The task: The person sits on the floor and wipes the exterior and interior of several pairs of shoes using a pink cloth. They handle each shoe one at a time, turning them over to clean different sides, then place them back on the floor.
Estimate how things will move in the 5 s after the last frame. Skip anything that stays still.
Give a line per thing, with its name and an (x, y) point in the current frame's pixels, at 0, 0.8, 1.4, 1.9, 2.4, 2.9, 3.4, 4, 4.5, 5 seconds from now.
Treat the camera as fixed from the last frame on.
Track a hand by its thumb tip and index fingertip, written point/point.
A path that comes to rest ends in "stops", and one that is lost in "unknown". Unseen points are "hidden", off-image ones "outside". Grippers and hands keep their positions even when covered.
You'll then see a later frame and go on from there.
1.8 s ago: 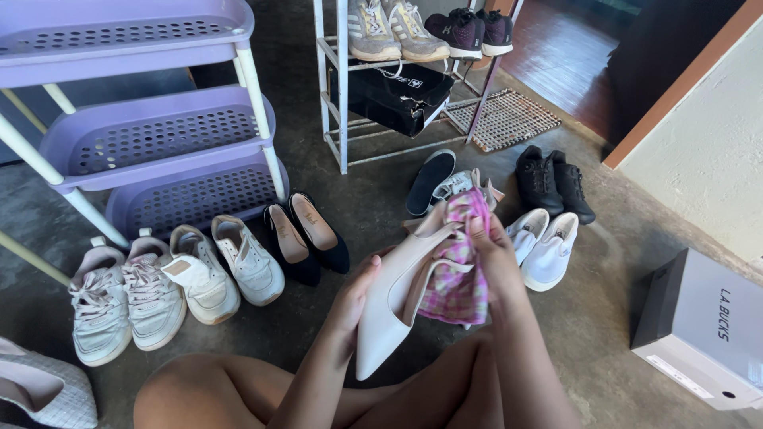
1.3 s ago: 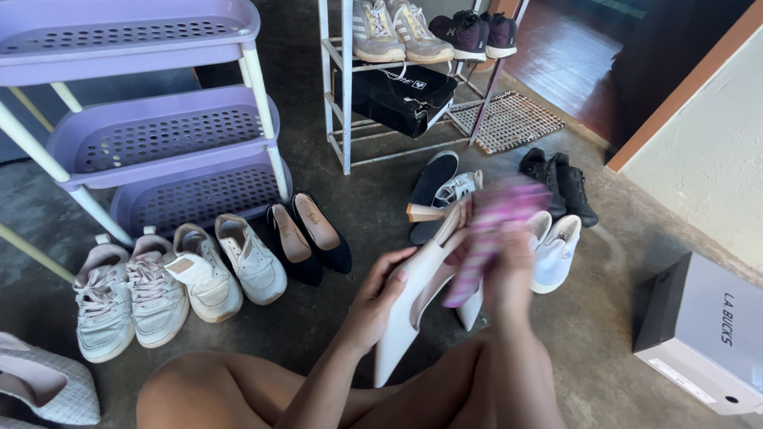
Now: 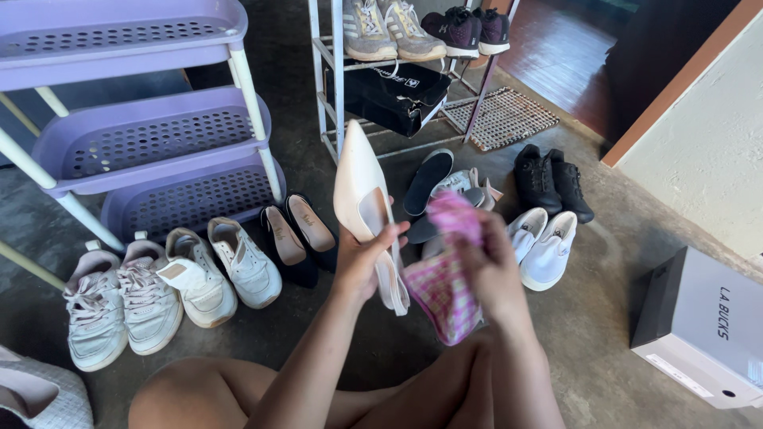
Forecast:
pink checkered cloth: (446, 272) (414, 266) (401, 309) (396, 302) (400, 235) (411, 285) (405, 268) (421, 297) (428, 326) (440, 275)
cream pointed slingback shoe: (367, 212) (400, 224) (392, 219) (385, 218) (387, 209) (398, 203) (389, 200) (383, 207) (388, 199) (363, 192)
left hand: (390, 230)/(373, 199) (409, 249)/(402, 227) (395, 233)/(387, 219) (382, 231)/(385, 224) (386, 218)/(386, 209) (397, 213)/(397, 208) (391, 210)/(386, 198) (381, 213)/(375, 204) (387, 209)/(377, 194) (359, 182)/(364, 174)
right hand: (460, 235)/(457, 217) (415, 251)/(421, 230) (395, 239)/(394, 204) (382, 230)/(381, 206) (394, 230)/(399, 217) (400, 216)/(396, 196) (396, 214)/(398, 187) (401, 258)/(394, 239) (406, 287)/(395, 270) (450, 250)/(442, 230)

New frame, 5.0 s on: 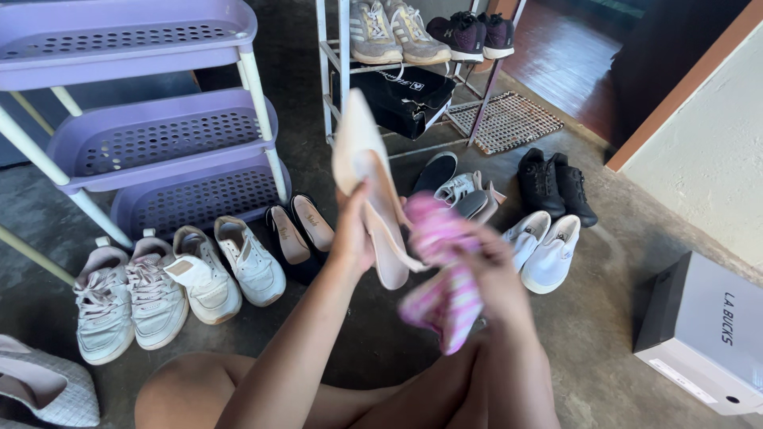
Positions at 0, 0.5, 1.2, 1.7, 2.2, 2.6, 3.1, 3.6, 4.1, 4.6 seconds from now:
pink checkered cloth: (444, 272) (398, 266) (459, 258) (418, 223) (477, 191) (434, 192) (443, 189) (430, 204) (423, 295) (386, 289)
cream pointed slingback shoe: (370, 191) (359, 198) (375, 205) (404, 211) (435, 237) (423, 260) (424, 260) (418, 269) (379, 209) (363, 198)
left hand: (365, 180)/(371, 173) (350, 186)/(381, 191) (357, 196)/(389, 187) (398, 217)/(421, 207) (442, 249)/(456, 251) (409, 232)/(423, 238) (385, 226)/(431, 217) (369, 219)/(430, 218) (378, 195)/(391, 200) (375, 200)/(390, 196)
right hand: (454, 248)/(446, 228) (409, 264)/(406, 228) (473, 245)/(478, 214) (433, 221)/(442, 174) (486, 178)/(481, 155) (445, 199)/(431, 178) (444, 217)/(436, 186) (426, 239)/(411, 206) (441, 282)/(421, 262) (397, 278)/(402, 244)

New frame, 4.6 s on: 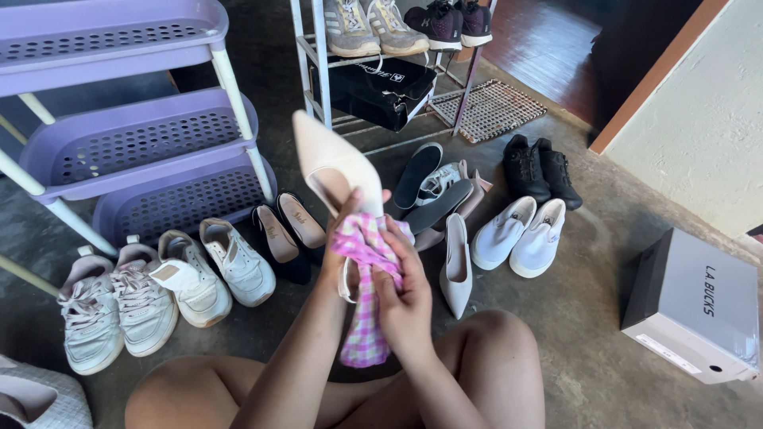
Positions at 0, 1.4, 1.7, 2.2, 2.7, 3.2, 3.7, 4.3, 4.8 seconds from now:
pink checkered cloth: (367, 280) (383, 290) (420, 242) (411, 220) (446, 220) (387, 235) (418, 235) (391, 249) (395, 255)
cream pointed slingback shoe: (341, 191) (307, 220) (342, 232) (391, 223) (375, 268) (353, 301) (354, 287) (343, 300) (375, 279)
left hand: (352, 193)/(369, 187) (341, 228)/(292, 211) (332, 234)/(276, 215) (398, 229)/(389, 206) (384, 211)/(386, 214) (379, 215)/(381, 207) (374, 215)/(375, 218) (365, 212)/(374, 211) (353, 198)/(368, 205)
right hand: (378, 269)/(381, 235) (378, 279)/(396, 264) (423, 235)/(430, 209) (405, 205)/(405, 187) (442, 188)/(453, 159) (388, 225)/(381, 194) (422, 219)/(407, 184) (386, 223)/(383, 204) (392, 219)/(387, 218)

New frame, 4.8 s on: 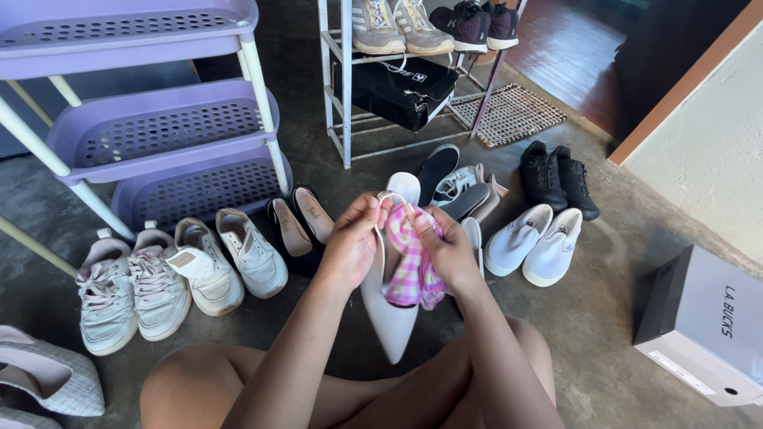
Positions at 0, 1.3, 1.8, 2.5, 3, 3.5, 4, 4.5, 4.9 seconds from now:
pink checkered cloth: (412, 257) (423, 317) (472, 290) (230, 329) outside outside outside outside (193, 365)
cream pointed slingback shoe: (391, 280) (328, 218) (380, 253) (82, 315) outside outside outside outside outside
left hand: (374, 198)/(388, 206) (413, 217)/(419, 211) (354, 270)/(348, 219) (137, 331)/(126, 329) outside outside outside outside (178, 306)/(168, 286)
right hand: (411, 221)/(406, 220) (401, 269)/(396, 252) (438, 251)/(430, 237) (203, 253)/(190, 259) (56, 373)/(36, 395) (89, 392)/(71, 412) (90, 388)/(74, 409) (97, 374)/(78, 394) (195, 294)/(170, 308)

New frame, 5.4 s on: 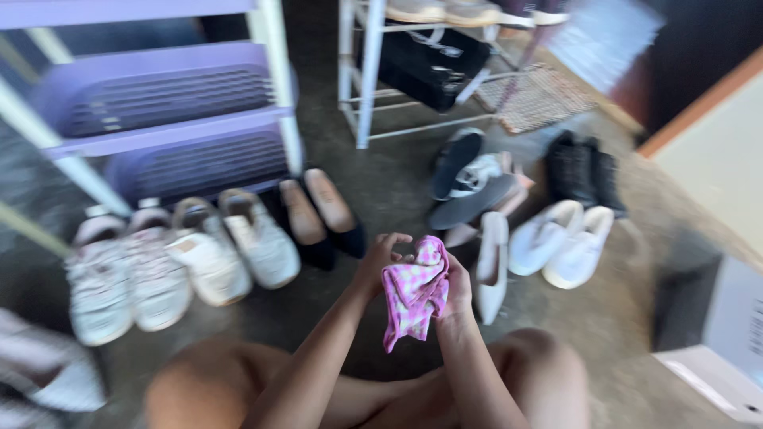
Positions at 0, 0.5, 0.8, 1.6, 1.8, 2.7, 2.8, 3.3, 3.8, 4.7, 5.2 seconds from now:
pink checkered cloth: (415, 288) (553, 267) (570, 286) (513, 261) (478, 255) (442, 254) (443, 257) (450, 255) (464, 259) (469, 249) (475, 242)
cream pointed slingback shoe: (491, 267) (481, 278) (480, 278) (447, 267) (443, 267) (412, 277) (410, 280) (420, 276) (426, 280) (436, 271) (437, 281)
left hand: (414, 260)/(408, 240) (480, 285)/(465, 267) (475, 293)/(456, 275) (433, 278)/(431, 262) (424, 273)/(422, 254) (404, 294)/(392, 266) (407, 297)/(392, 269) (415, 291)/(409, 257) (421, 290)/(411, 260) (432, 287)/(425, 255) (432, 283)/(420, 259)
right hand: (441, 248)/(425, 247) (585, 253)/(567, 237) (589, 272)/(580, 253) (553, 256)/(539, 241) (505, 253)/(502, 242) (429, 261)/(440, 239) (428, 253)/(438, 244) (435, 251)/(454, 225) (455, 248)/(460, 241) (451, 249)/(470, 227) (465, 243)/(479, 215)

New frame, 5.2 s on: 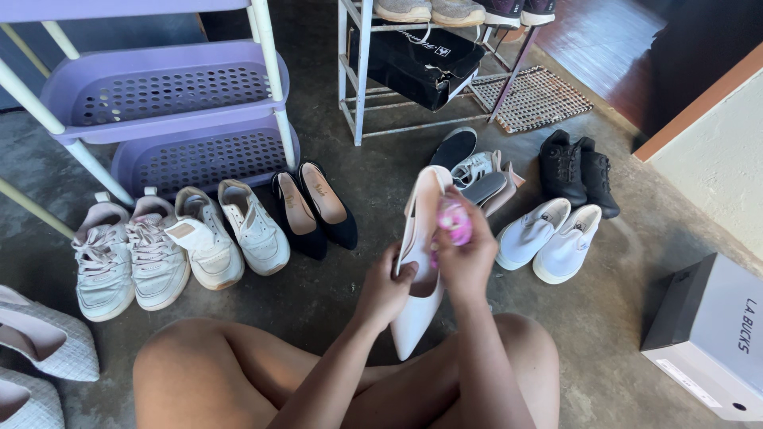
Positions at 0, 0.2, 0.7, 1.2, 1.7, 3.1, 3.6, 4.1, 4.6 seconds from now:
pink checkered cloth: (453, 223) (475, 235) (433, 222) (454, 210) (401, 234) (444, 216) (440, 186) (410, 232) (437, 206)
cream pointed slingback shoe: (420, 262) (419, 258) (409, 245) (395, 219) (373, 210) (404, 196) (396, 232) (372, 217) (400, 212)
left hand: (415, 265)/(406, 242) (411, 264)/(403, 242) (411, 243)/(407, 229) (390, 218)/(392, 211) (372, 213)/(377, 209) (404, 199)/(405, 191) (395, 235)/(395, 224) (378, 226)/(379, 217) (403, 218)/(404, 209)
right hand: (444, 224)/(457, 197) (486, 210)/(496, 202) (426, 234)/(438, 206) (457, 209)/(463, 174) (416, 257)/(392, 225) (430, 236)/(437, 202) (432, 202)/(440, 167) (411, 265)/(403, 227) (428, 239)/(428, 197)

